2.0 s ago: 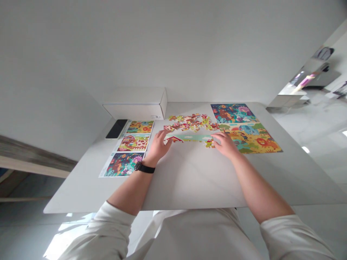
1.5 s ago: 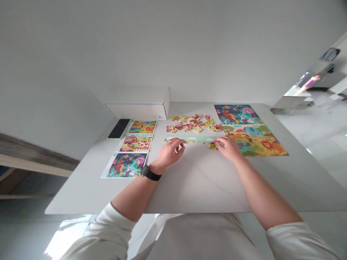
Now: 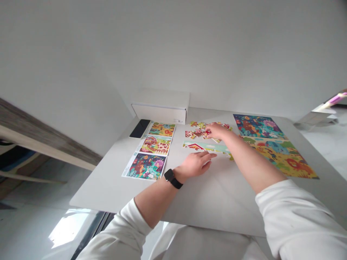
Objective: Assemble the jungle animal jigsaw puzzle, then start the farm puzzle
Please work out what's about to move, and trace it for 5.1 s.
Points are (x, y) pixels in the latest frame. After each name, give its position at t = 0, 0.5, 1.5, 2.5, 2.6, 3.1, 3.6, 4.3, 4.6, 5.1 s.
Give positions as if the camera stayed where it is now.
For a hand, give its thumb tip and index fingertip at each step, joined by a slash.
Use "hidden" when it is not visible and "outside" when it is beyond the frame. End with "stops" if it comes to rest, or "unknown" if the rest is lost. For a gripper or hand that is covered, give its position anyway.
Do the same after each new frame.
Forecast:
red barn puzzle piece: (208, 132) (222, 140) (214, 150) (204, 147) (202, 144) (188, 152) stops
left hand: (209, 162)/(216, 157) (206, 149)/(204, 143) (213, 152)/(206, 154) (201, 146)/(198, 147) (193, 141)/(193, 142) (183, 142)/(184, 141) (183, 145)/(187, 144) (186, 149)/(187, 148) (186, 149)/(188, 148) (185, 146)/(188, 141)
right hand: (205, 137)/(205, 133) (216, 142)/(215, 140) (216, 150)/(214, 154) (208, 153)/(204, 149) (206, 151)/(202, 146) (191, 155)/(187, 150) (189, 154)/(187, 151) (189, 155)/(187, 152) (192, 152)/(188, 149) (230, 139)/(227, 138)

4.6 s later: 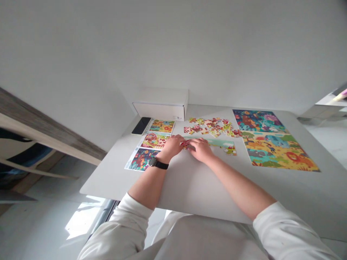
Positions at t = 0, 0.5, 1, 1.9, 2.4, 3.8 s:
left hand: (184, 144)/(186, 143) (183, 141)/(187, 136) (187, 147)/(187, 141) (195, 147)/(198, 146) (203, 161)/(206, 162) (217, 139)/(219, 135)
right hand: (190, 147)/(186, 144) (227, 134)/(224, 132) (228, 151)/(225, 148) (231, 146)/(227, 145) (238, 143)/(234, 140) (225, 130)/(221, 128)

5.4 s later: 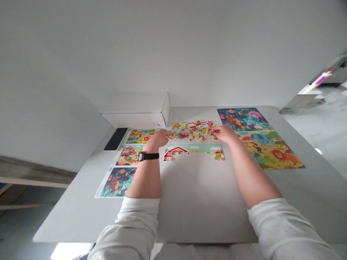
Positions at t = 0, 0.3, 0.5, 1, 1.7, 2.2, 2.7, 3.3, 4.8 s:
left hand: (164, 138)/(172, 135) (161, 138)/(164, 137) (162, 138)/(167, 134) (169, 137)/(174, 137) (200, 145)/(206, 141) (197, 143)/(200, 140) (199, 144)/(202, 139) (195, 142)/(196, 140) (195, 142)/(198, 140)
right hand: (213, 133)/(212, 131) (213, 133)/(212, 132) (216, 134)/(212, 131) (220, 134)/(213, 129) (218, 132)/(215, 129) (220, 139)/(216, 135) (211, 135)/(203, 133) (214, 137)/(210, 132) (216, 130)/(214, 129)

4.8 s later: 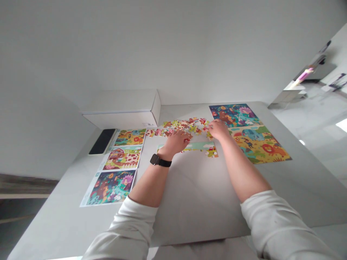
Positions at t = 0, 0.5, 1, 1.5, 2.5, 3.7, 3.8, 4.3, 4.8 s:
left hand: (188, 140)/(191, 138) (188, 141)/(191, 138) (183, 136)/(185, 127) (187, 136)/(190, 136) (181, 134)/(184, 133) (176, 130)/(177, 127) (179, 131)/(179, 128) (179, 134)/(181, 129) (179, 134)/(180, 126)
right hand: (209, 127)/(207, 127) (205, 127)/(204, 124) (193, 131)/(191, 129) (193, 132)/(187, 126) (195, 131)/(193, 127) (201, 131)/(195, 131) (200, 131)/(194, 130) (193, 135)/(187, 129) (191, 131)/(186, 125)

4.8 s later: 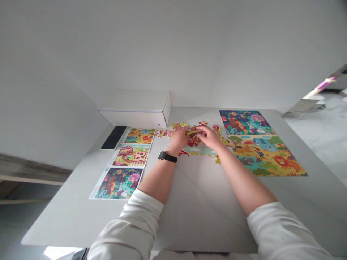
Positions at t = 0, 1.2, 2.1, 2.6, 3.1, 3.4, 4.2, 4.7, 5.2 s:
cream and orange puzzle piece: hidden hidden hidden (187, 135) (189, 126) (199, 138) (200, 150) (202, 152) (229, 154)
left hand: (187, 136)/(189, 129) (183, 133)/(184, 131) (182, 134)/(181, 129) (188, 139)/(188, 134) (194, 128)/(193, 126) (199, 141)/(190, 139) (193, 152)/(191, 156) (201, 159)/(195, 157) (207, 173)/(209, 169)
right hand: (199, 135)/(195, 128) (197, 142)/(193, 141) (200, 139)/(198, 139) (203, 132)/(199, 132) (226, 112)/(222, 109) (207, 146)/(206, 148) (206, 158)/(207, 163) (208, 155)/(208, 157) (232, 158)/(233, 153)

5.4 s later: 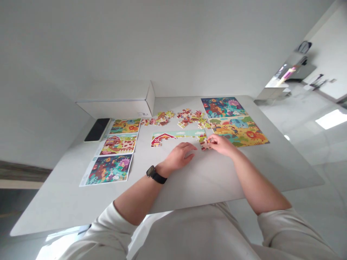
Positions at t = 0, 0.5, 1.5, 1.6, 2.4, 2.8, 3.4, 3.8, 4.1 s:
cream and orange puzzle piece: (206, 145) (203, 144) (208, 157) stops
left hand: (193, 155)/(198, 151) (200, 165)/(206, 155) (203, 173)/(209, 167) (203, 173)/(209, 167) (202, 169)/(209, 161) (166, 135)/(168, 129) (158, 142)/(162, 139) (157, 141)/(161, 136) (163, 135)/(163, 131)
right hand: (208, 144)/(207, 142) (206, 145)/(204, 143) (206, 147)/(203, 147) (206, 146)/(203, 145) (205, 145)/(201, 143) (209, 140)/(204, 139) (210, 142)/(201, 141) (209, 140)/(201, 139) (211, 137)/(204, 133)

